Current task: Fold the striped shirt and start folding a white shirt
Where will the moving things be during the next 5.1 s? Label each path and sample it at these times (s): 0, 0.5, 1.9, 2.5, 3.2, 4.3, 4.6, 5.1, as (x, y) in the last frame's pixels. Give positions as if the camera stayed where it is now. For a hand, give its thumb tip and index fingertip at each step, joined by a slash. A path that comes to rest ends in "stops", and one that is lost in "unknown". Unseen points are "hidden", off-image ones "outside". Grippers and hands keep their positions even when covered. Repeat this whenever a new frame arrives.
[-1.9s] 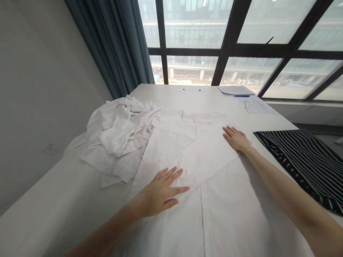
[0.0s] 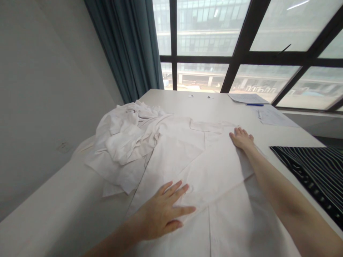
left hand: (179, 223)/(195, 210) (179, 227)/(195, 209) (178, 200)/(181, 180) (169, 185)/(166, 188) (172, 193)/(177, 183) (178, 216)/(193, 203) (179, 212)/(191, 200) (134, 152)/(130, 140)

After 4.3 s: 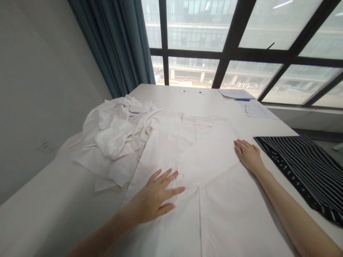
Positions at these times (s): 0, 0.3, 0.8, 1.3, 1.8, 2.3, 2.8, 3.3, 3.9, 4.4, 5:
left hand: (171, 203)/(185, 190) (172, 200)/(183, 188) (125, 147)/(121, 135) (123, 116)/(125, 104) (186, 156)/(198, 150) (168, 143)/(172, 132) (163, 141)/(165, 132) (158, 134)/(162, 126) (156, 134)/(162, 127) (172, 128)/(172, 122) (171, 135)/(173, 129)
right hand: (237, 147)/(233, 142) (237, 147)/(234, 142) (236, 147)/(234, 142) (225, 151)/(219, 147) (215, 143)/(207, 141) (257, 149)/(258, 150) (259, 157)/(259, 155) (255, 159)/(254, 160) (249, 157)/(246, 157) (228, 149)/(227, 148) (252, 171)/(251, 171)

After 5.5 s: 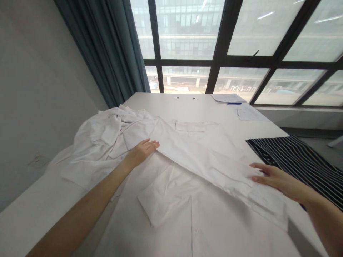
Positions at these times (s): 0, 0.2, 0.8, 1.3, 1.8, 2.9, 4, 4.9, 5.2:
left hand: (152, 149)/(161, 147) (152, 152)/(159, 150) (194, 161)/(194, 148) (180, 141)/(176, 132) (171, 129)/(165, 124) (159, 125)/(161, 120) (166, 128)/(164, 123) stops

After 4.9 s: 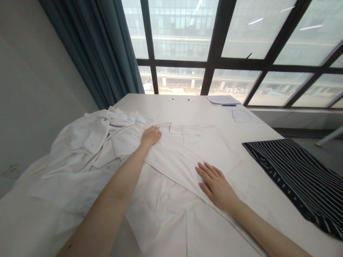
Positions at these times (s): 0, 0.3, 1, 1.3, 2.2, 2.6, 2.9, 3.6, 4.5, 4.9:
left hand: (159, 131)/(159, 128) (159, 131)/(159, 128) (158, 132)/(159, 131) (166, 144)/(166, 137) (137, 156)/(145, 146) (137, 153)/(144, 149) (135, 153)/(142, 149) (132, 152)/(139, 148) (201, 199)/(205, 184) (208, 187)/(208, 185)

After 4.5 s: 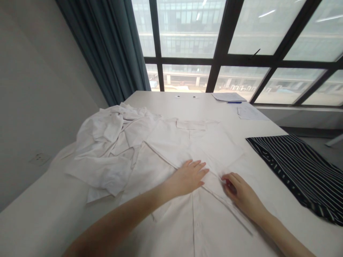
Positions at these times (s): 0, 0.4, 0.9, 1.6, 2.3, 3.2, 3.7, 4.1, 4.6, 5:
left hand: (205, 184)/(209, 171) (211, 175)/(212, 174) (203, 168)/(205, 172) (206, 171)/(208, 171) (202, 168)/(207, 170) (203, 169)/(208, 171) (201, 168)/(206, 168) (201, 166)/(206, 168) (196, 160)/(201, 151) (188, 151)/(191, 144)
right hand: (226, 184)/(221, 182) (226, 186)/(220, 184) (225, 184)/(219, 182) (225, 184)/(217, 177) (228, 186)/(217, 181) (228, 185)/(215, 179) stops

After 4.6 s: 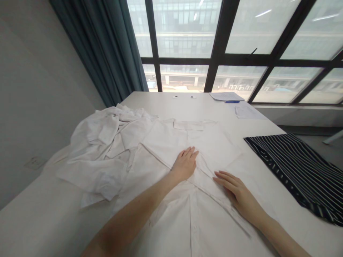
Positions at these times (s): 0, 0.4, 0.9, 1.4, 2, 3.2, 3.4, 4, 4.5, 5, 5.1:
left hand: (194, 161)/(198, 152) (186, 152)/(188, 145) (206, 178)/(206, 159) (187, 156)/(189, 147) (195, 163)/(196, 154) (199, 168)/(202, 165) (198, 167)/(200, 167) (198, 165)/(198, 166) (199, 167)/(199, 167) (202, 169)/(200, 170) (202, 169)/(200, 170)

